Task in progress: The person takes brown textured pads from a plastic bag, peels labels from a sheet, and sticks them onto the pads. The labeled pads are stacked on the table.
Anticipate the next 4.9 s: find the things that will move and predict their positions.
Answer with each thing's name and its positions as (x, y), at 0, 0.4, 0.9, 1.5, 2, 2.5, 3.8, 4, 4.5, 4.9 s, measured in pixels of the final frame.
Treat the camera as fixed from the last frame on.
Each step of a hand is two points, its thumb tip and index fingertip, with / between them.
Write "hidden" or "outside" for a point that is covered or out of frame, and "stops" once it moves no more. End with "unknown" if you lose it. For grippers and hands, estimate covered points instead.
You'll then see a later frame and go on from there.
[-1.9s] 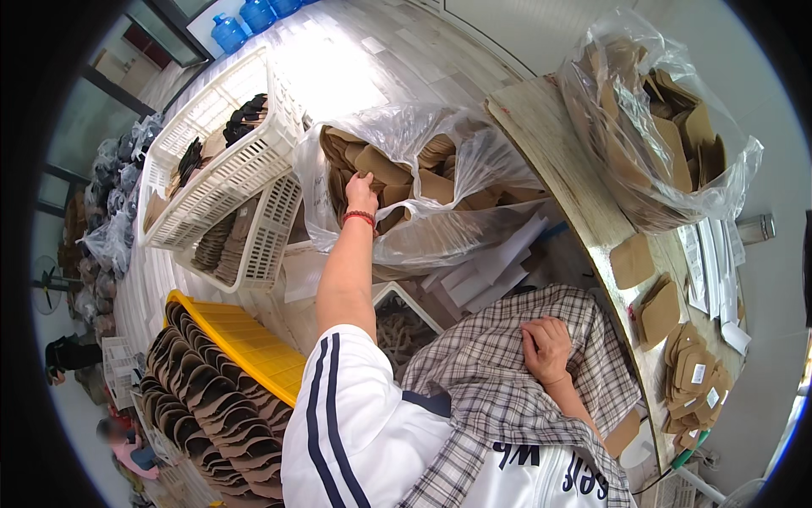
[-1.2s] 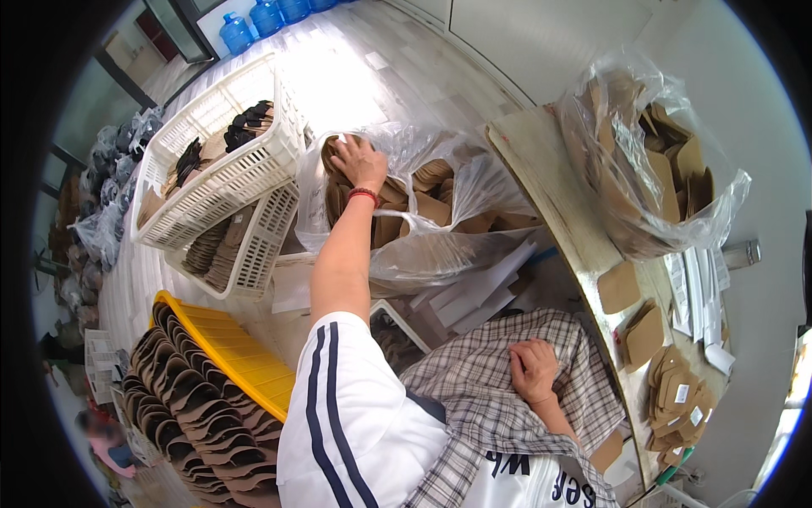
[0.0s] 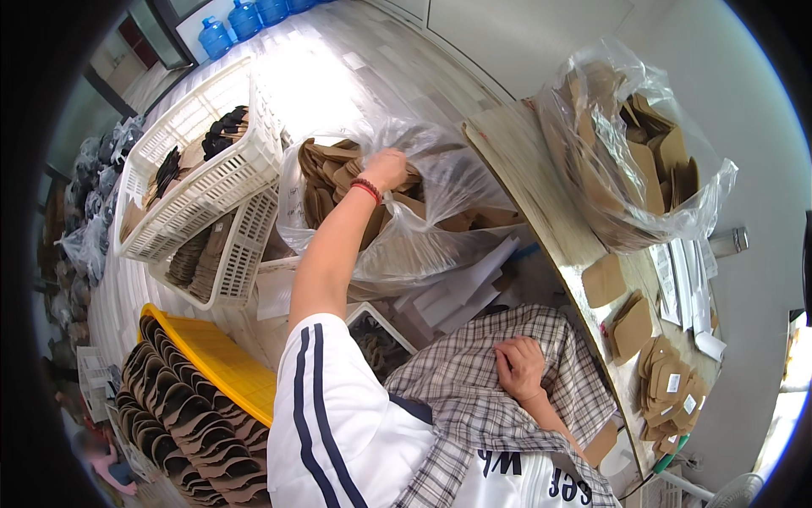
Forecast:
stack of brown pads: hidden hidden hidden hidden hidden (473, 208) (495, 294) (493, 317) (477, 301) (490, 313)
left hand: (401, 164)/(397, 166) (394, 143)/(413, 115) (455, 184)/(460, 182) (478, 240)/(487, 216) (484, 216)/(489, 197) (478, 209)/(480, 193) (473, 289)/(483, 272) (486, 334)/(492, 300) (468, 316)/(476, 289) (436, 253)/(424, 225)
right hand: (500, 351)/(500, 348) (500, 354)/(500, 350) (499, 354)/(499, 350) (500, 355)/(500, 350) (498, 355)/(500, 351) (500, 355)/(500, 351) (504, 313)/(524, 290) (501, 314)/(510, 298) (497, 314)/(483, 308) (497, 316)/(497, 307)

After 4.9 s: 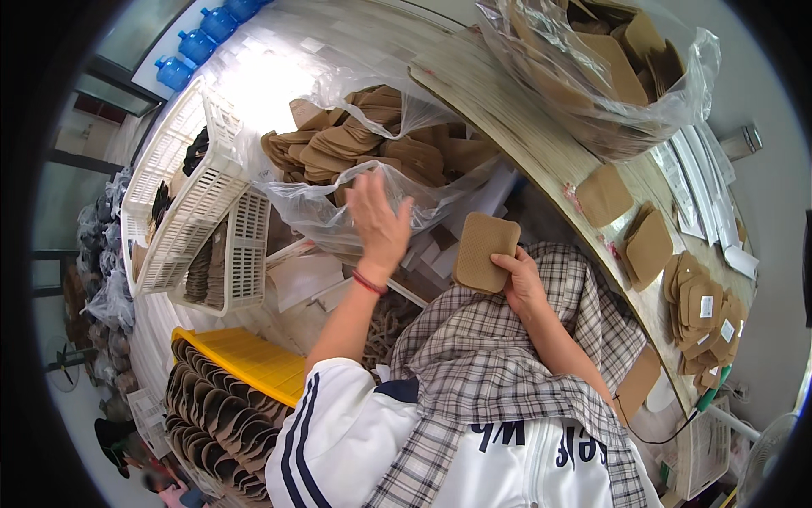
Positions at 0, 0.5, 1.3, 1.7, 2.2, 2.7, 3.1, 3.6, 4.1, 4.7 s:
stack of brown pads: (486, 253) (481, 262) (472, 265) (473, 262) (486, 250) (485, 254) (476, 262) (473, 265) stops
brown textured pad: (377, 183) (377, 183) (368, 184) (349, 165) (451, 231) hidden hidden hidden hidden hidden
small bundle of brown pads: hidden (399, 207) (399, 207) (399, 207) (399, 207) (399, 207) (399, 207) (409, 198) (397, 224) (395, 236)
left hand: (410, 203)/(388, 178) (371, 286)/(371, 283) (383, 200)/(366, 193) (340, 183)/(345, 166) (433, 241)/(446, 228) (414, 211)/(421, 202) (365, 228)/(359, 187) (380, 220)/(399, 169) (376, 249)/(389, 231) (376, 257)/(391, 237)
right hand: (492, 254)/(494, 244) (490, 263)/(490, 244) (483, 265)/(484, 250) (484, 264)/(482, 244) (497, 259)/(491, 234) (496, 253)/(488, 239) (490, 257)/(482, 241) stops

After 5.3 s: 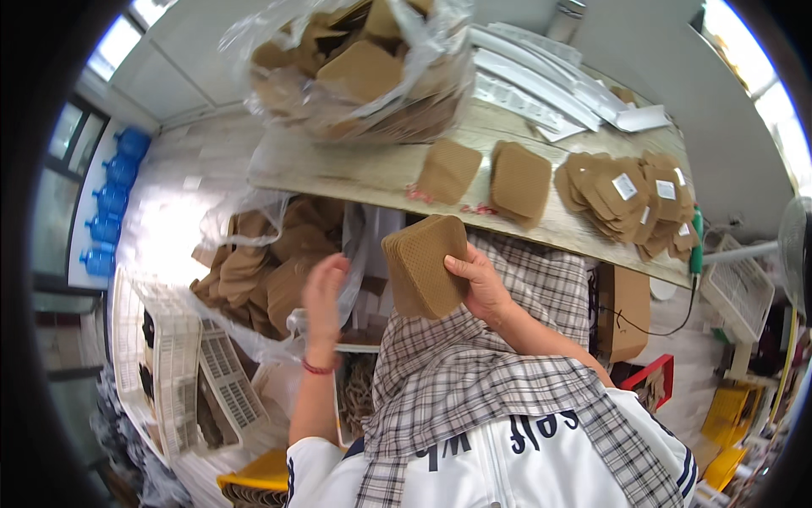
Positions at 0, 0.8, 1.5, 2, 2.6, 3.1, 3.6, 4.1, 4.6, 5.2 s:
stack of brown pads: (426, 265) (453, 197) (441, 169) stops
curled white backing strip: (642, 118) (642, 118) (642, 118) (642, 118) (642, 118) (651, 118) (665, 119) (672, 115) (628, 84) (628, 84)
left hand: (342, 277)/(333, 257) (444, 197)/(439, 176) (409, 163)/(393, 150) (326, 60)/(329, 55) (521, 219)/(524, 188) (515, 252)/(504, 218) (504, 239)/(500, 211) stops
right hand: (443, 260)/(435, 240) (526, 241)/(526, 230) (505, 200)/(516, 165) (544, 190)/(551, 174) (571, 141)/(574, 136) (597, 115)/(616, 114) (656, 126)/(659, 130) (671, 119)/(669, 119) (603, 96)/(605, 94) (576, 71)/(577, 72)

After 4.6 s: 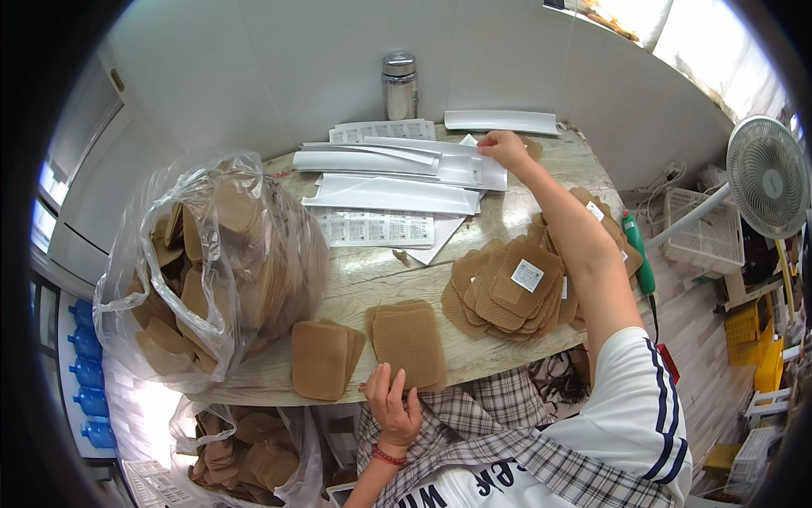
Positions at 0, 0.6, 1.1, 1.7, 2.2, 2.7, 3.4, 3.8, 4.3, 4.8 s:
white label sheet: (382, 130) (387, 128) (422, 113) (481, 356) (457, 441) (454, 443) (458, 456) (446, 458) stops
left hand: (414, 390)/(402, 371) (413, 389)/(403, 371) (413, 388)/(405, 371) (346, 422)/(343, 421) (389, 457)/(387, 445) (391, 454)/(388, 423) (388, 458)/(389, 436) (367, 455)/(368, 441) (370, 456)/(368, 438) (371, 465)/(361, 437)
right hand: (481, 149)/(483, 144) (439, 139)/(441, 138) (492, 94)/(495, 94) (608, 260)/(604, 258) (540, 384)/(543, 374) (459, 426)/(453, 415) (464, 466)/(458, 432) (511, 429)/(508, 412) (518, 440)/(512, 411) (523, 429)/(521, 401)

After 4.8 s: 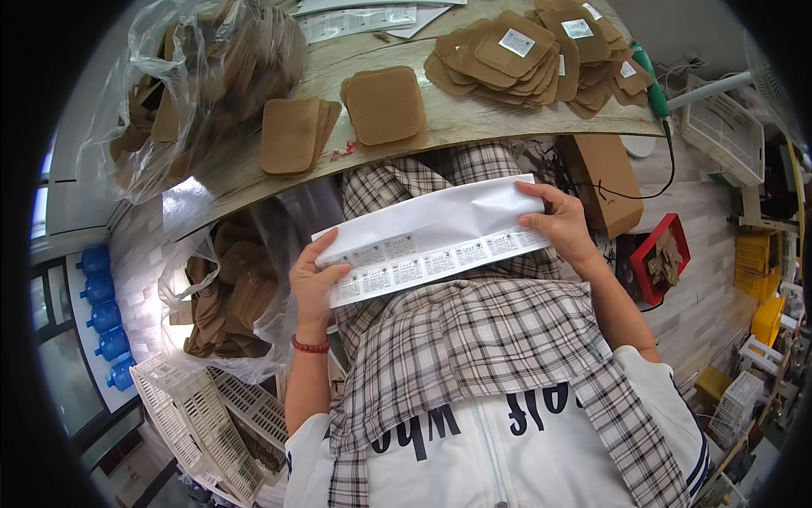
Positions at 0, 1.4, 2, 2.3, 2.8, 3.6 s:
white label sheet: (431, 240) (434, 233) (453, 226) (448, 228) (435, 235) (439, 196)
small white printed label: hidden hidden hidden hidden (420, 220) (401, 112)
left hand: (347, 267)/(335, 233) (350, 245)/(347, 240) (396, 221)/(392, 218) (399, 212)/(395, 207) (393, 211)/(391, 209) (394, 171)/(391, 172)
right hand: (521, 223)/(517, 187) (519, 189)/(524, 191) (511, 178)/(510, 163) (435, 201)/(436, 194) (441, 210)/(442, 206) (408, 95)/(410, 96)

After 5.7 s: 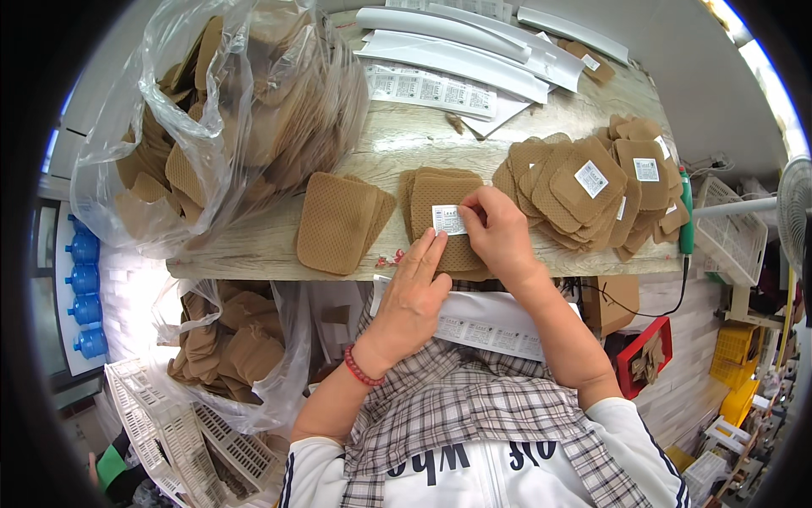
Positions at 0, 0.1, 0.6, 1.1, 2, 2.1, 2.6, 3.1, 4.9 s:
small white printed label: (449, 220) (448, 220) (447, 215) (459, 221) (463, 266) (447, 284) (449, 302) (450, 306) (462, 303)
brown textured pad: (447, 224) (447, 224) (449, 223) (458, 231) (467, 284) (453, 303) (456, 319) (451, 325) (455, 319)
left hand: (436, 289)/(438, 289) (436, 290)/(437, 289) (441, 291)/(437, 287) (432, 310)/(428, 307) (415, 317)/(430, 283) (404, 300)/(431, 279) (407, 293)/(441, 270) (403, 290)/(445, 273) (420, 282)/(452, 272)
right hand: (463, 208)/(468, 202) (464, 209)/(466, 199) (479, 186)/(482, 179) (501, 184)/(497, 184) (502, 222)/(494, 222) (484, 238)/(476, 236) (472, 291)/(476, 281) (459, 299)/(469, 290) (474, 293)/(482, 290)

